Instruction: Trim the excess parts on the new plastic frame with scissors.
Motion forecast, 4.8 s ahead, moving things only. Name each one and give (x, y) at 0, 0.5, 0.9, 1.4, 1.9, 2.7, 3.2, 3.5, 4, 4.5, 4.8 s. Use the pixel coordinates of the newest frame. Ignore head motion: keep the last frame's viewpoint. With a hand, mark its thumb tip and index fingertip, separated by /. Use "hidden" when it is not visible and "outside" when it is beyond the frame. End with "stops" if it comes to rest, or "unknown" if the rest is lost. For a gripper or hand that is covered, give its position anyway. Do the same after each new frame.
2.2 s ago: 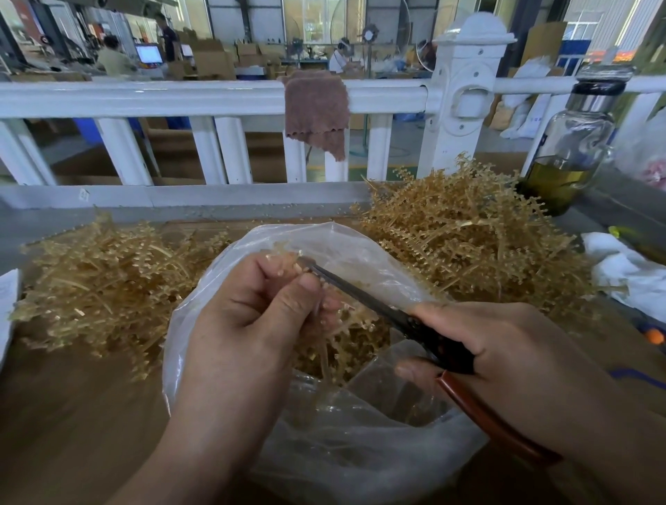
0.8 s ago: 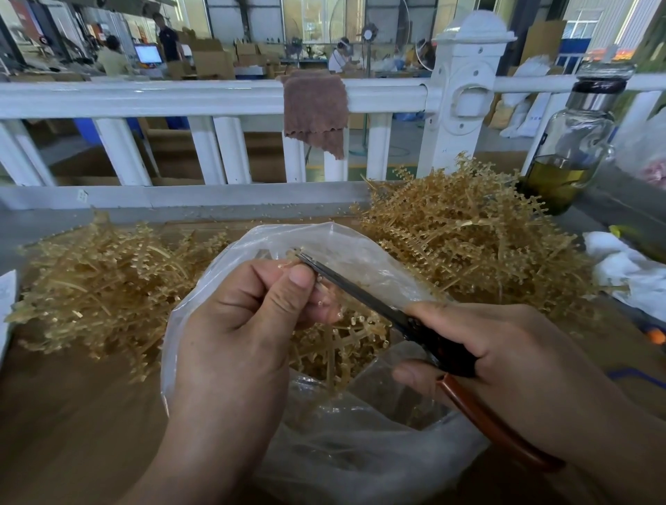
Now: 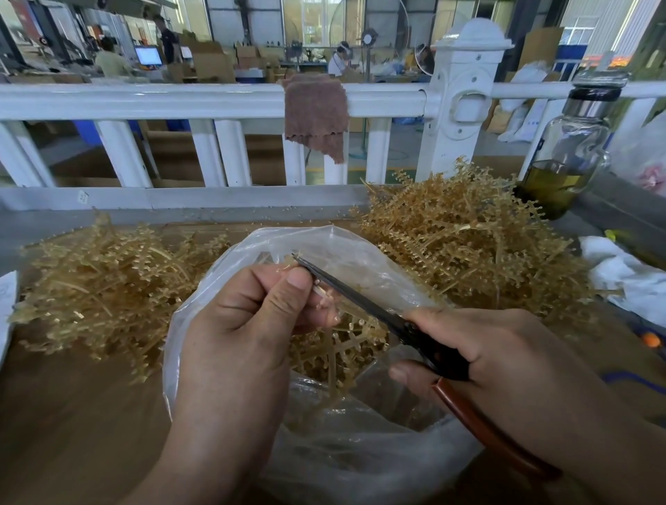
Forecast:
scissors with red-brown handles: (413, 336) (407, 336) (409, 337) (412, 336) (413, 336) (439, 305) (491, 270) (490, 272) (479, 276) (460, 291) (437, 304)
amber branched plastic frame: (324, 307) (320, 309) (326, 311) (330, 312) (330, 311) (379, 337) (406, 318) (386, 308) (382, 302) (369, 302) (317, 269)
left hand: (302, 269)/(319, 298) (291, 272)/(304, 279) (299, 275)/(315, 284) (313, 275)/(322, 288) (308, 277)/(324, 286) (356, 281)/(356, 281) (427, 367)/(408, 311) (380, 325)/(384, 326) (368, 328)/(377, 333) (366, 336)/(379, 337) (307, 286)/(311, 288)
right hand: (392, 367)/(415, 365) (388, 375)/(393, 346) (389, 373)/(391, 345) (394, 373)/(396, 348) (396, 370)/(406, 358) (394, 349)/(393, 281) (435, 306)/(448, 252) (439, 301)/(442, 255) (433, 307)/(432, 256) (406, 308)/(419, 266) (407, 342)/(396, 288)

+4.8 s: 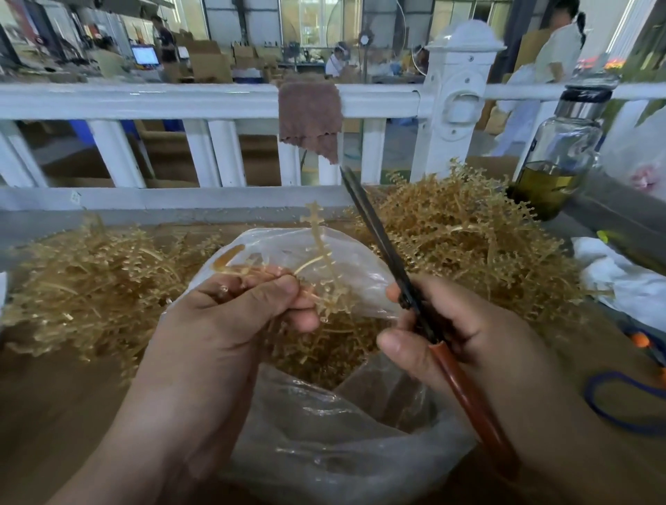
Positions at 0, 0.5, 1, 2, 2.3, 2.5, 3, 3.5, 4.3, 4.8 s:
scissors with red-brown handles: (419, 308) (417, 334) (422, 338) stops
amber branched plastic frame: (302, 273) (267, 256) (264, 252) (269, 252) (269, 253) (270, 253) (271, 256) (269, 255) (272, 255) (277, 260)
left hand: (291, 290)/(297, 292) (264, 268)/(261, 267) (252, 264)/(254, 262) (260, 265)/(257, 262) (259, 266)/(258, 261) (262, 267)/(261, 262) (267, 269)/(262, 258) (261, 270)/(261, 266) (267, 268)/(266, 262) (278, 271)/(275, 262)
right hand: (388, 346)/(380, 292) (399, 380)/(397, 339) (406, 390)/(401, 348) (408, 385)/(404, 353) (405, 385)/(406, 351) (408, 384)/(406, 345) (404, 392)/(408, 350) (408, 394)/(414, 359) (406, 391)/(410, 351) (404, 397)/(415, 362)

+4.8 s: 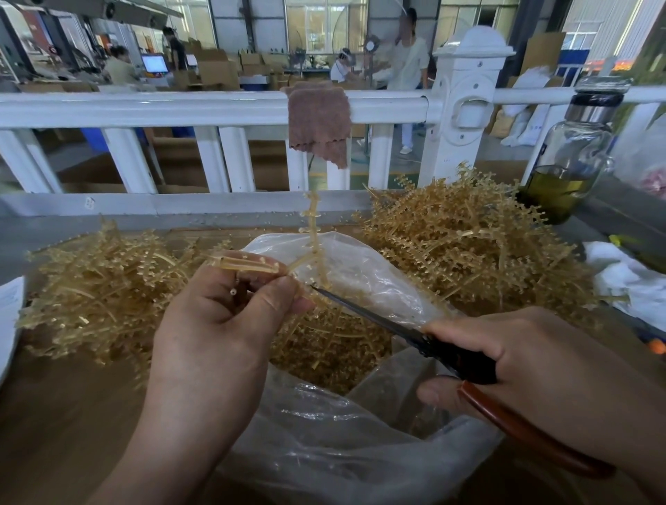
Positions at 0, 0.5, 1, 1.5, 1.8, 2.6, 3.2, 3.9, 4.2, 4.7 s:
amber branched plastic frame: (292, 267) (289, 264) (299, 272) (304, 270) (306, 272) (309, 275) (310, 274) (312, 287) stops
left hand: (294, 278)/(290, 269) (291, 276)/(281, 268) (286, 288)/(287, 282) (291, 287)/(300, 290) (297, 287)/(297, 286) (295, 291)/(301, 284) (295, 289)/(301, 286) (299, 290)/(308, 294) (308, 290)/(310, 304) (296, 286)/(303, 278)
right hand: (421, 404)/(430, 368) (426, 402)/(430, 368) (416, 391)/(427, 354) (421, 397)/(418, 346) (415, 400)/(417, 354) (419, 395)/(423, 361) (421, 393)/(426, 369) (419, 392)/(418, 355) (426, 391)/(415, 356) (439, 405)/(409, 348)

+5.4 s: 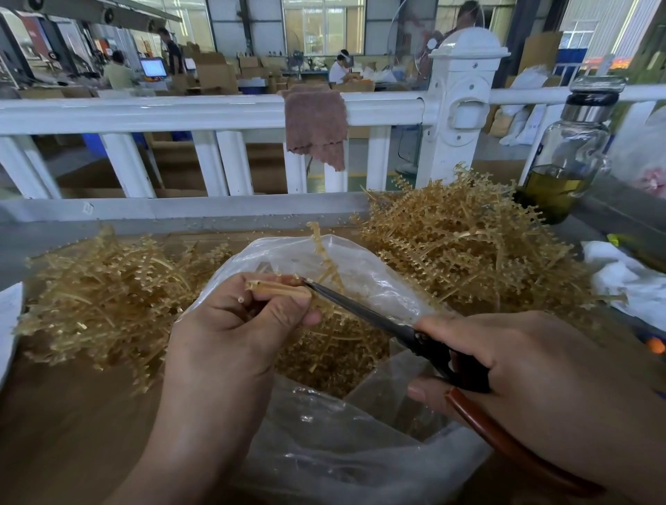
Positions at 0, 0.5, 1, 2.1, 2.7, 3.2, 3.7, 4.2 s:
amber branched plastic frame: (310, 289) (315, 290) (314, 291) (322, 297) (321, 298) (318, 297) (324, 296) (330, 300)
left hand: (301, 294)/(309, 285) (303, 293)/(310, 290) (308, 287)/(302, 290) (304, 296)/(306, 302) (303, 290)/(306, 299) (311, 290)/(300, 299) (304, 292)/(302, 304) (311, 296)/(301, 315)
right hand: (415, 391)/(412, 358) (426, 392)/(424, 372) (417, 396)/(425, 362) (420, 386)/(418, 357) (420, 388)/(424, 365) (411, 399)/(419, 359) (415, 396)/(417, 361) (421, 396)/(416, 364)

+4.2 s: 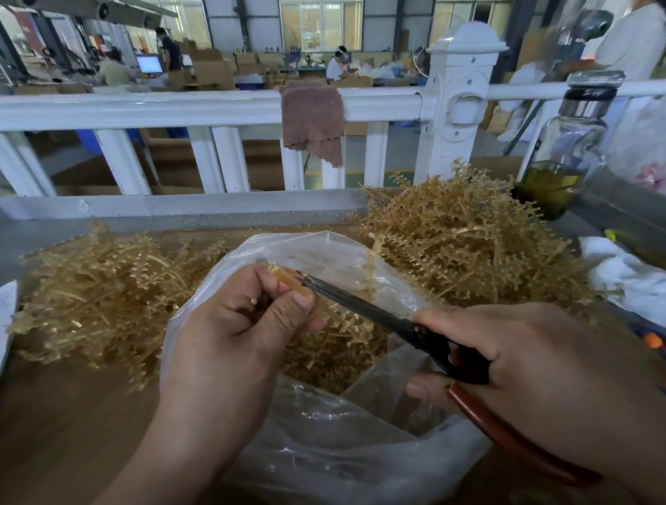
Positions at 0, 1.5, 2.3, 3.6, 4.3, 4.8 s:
scissors with red-brown handles: (424, 337) (441, 318) (492, 274) (409, 335) hidden hidden
amber branched plastic frame: (326, 297) (332, 307) (390, 289) (272, 261) hidden hidden
left hand: (306, 293)/(297, 312) (310, 299)/(305, 307) (390, 347)/(385, 336) (290, 282)/(280, 292) unknown
right hand: (416, 393)/(412, 361) (430, 351)/(393, 304) (434, 297)/(439, 262) (392, 411)/(367, 315) unknown

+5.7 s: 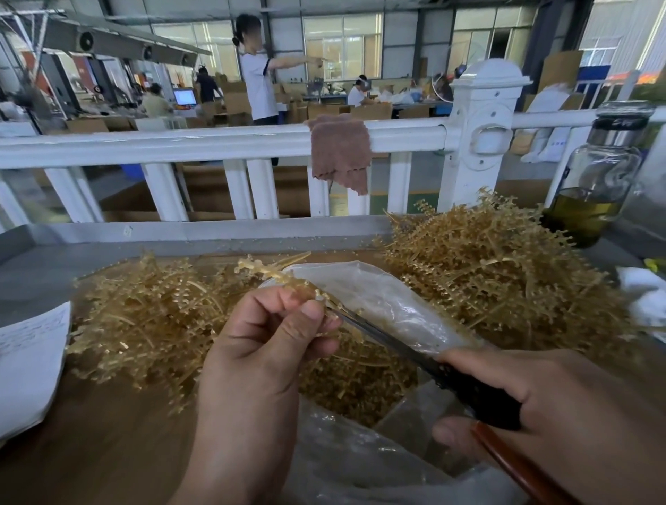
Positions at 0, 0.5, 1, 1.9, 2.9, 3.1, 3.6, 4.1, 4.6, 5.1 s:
amber branched plastic frame: (302, 285) (308, 284) (311, 282) (311, 280) (314, 283) (314, 285) (318, 285) stops
left hand: (319, 310)/(312, 310) (329, 314)/(320, 309) (324, 312)/(322, 310) (324, 307)/(318, 310) (322, 312)/(319, 313) (326, 315)/(324, 316) (327, 315)/(328, 313) (329, 318)/(330, 316) (332, 316)/(329, 313) (325, 313)/(328, 313)
right hand: (445, 445)/(412, 360) (439, 425)/(420, 358) (439, 428)/(418, 365) (449, 413)/(429, 360) (441, 435)/(427, 387) (435, 439)/(428, 387) (444, 436)/(427, 375) (444, 431)/(438, 394) (450, 440)/(425, 380) (449, 436)/(426, 379)

